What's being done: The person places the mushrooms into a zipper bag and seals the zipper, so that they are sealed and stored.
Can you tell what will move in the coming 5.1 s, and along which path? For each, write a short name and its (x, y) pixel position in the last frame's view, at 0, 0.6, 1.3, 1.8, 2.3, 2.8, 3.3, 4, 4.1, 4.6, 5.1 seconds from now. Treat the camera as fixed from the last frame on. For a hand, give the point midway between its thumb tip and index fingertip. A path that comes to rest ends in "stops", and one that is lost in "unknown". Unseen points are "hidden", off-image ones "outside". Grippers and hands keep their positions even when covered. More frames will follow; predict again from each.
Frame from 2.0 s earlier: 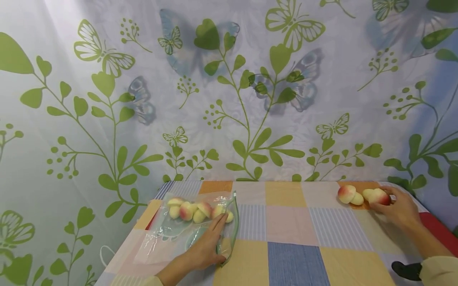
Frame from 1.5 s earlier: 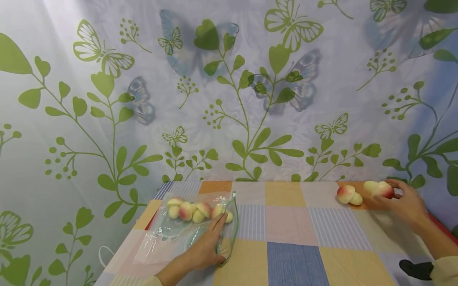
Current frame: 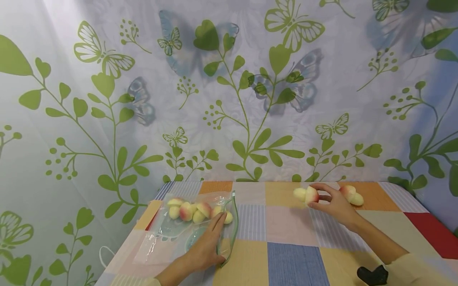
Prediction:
cream toy mushroom with red-tipped cap: (306, 195) (284, 205) (260, 206) (247, 209) (236, 210) (233, 213) (229, 218) (224, 220) stops
right hand: (314, 196) (291, 205) (266, 207) (253, 210) (242, 212) (238, 215) (231, 220) (239, 218) (242, 216) (257, 208) (275, 202)

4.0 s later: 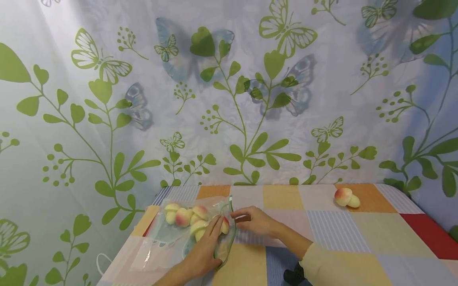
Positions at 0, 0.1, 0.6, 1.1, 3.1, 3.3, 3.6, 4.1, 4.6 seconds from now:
right hand: (237, 221) (240, 220) (254, 211) (273, 205) (353, 193) (347, 195) (355, 200) (356, 200) (349, 197)

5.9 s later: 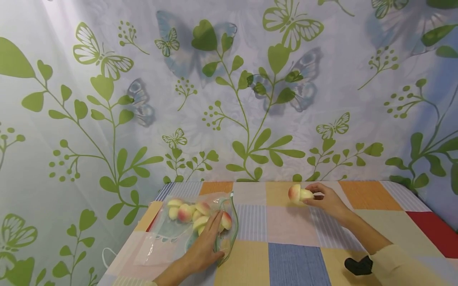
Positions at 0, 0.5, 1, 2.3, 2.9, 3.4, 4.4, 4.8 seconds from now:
cream toy mushroom with red-tipped cap: (300, 194) (286, 194) (268, 197) (231, 216) (219, 217) (222, 223) stops
left hand: (226, 233) (226, 233) (226, 233) (227, 232) (226, 232) (230, 232) (239, 238) (238, 234)
right hand: (309, 196) (294, 195) (276, 199) (237, 218) (231, 215) (246, 208) (246, 209) (236, 210)

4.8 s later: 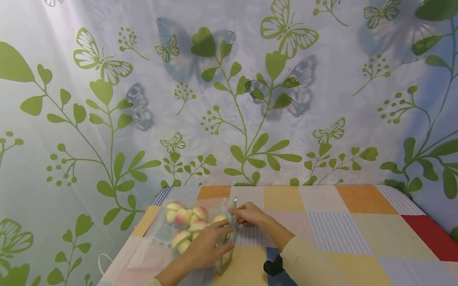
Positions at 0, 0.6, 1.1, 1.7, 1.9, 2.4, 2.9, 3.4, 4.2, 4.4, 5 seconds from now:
left hand: (236, 238) (223, 194) (229, 191) (230, 198) (229, 197) (229, 196) stops
right hand: (234, 214) (232, 216) (232, 215) (232, 216) (232, 215) (231, 199) (231, 199) (232, 205) (233, 212) (233, 214) (233, 219)

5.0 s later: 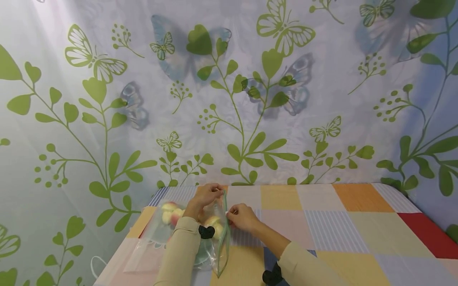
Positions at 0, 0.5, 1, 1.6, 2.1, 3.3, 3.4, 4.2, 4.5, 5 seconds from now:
right hand: (230, 218) (230, 222) (230, 225) (229, 231) (229, 234) (228, 243) (227, 244) (227, 253) (226, 256) (227, 259)

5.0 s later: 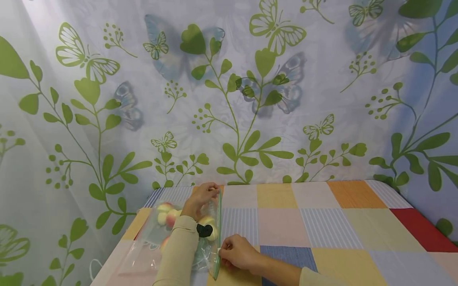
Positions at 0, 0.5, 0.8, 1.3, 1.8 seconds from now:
right hand: (223, 258) (222, 264) (221, 272) (221, 277) (226, 276)

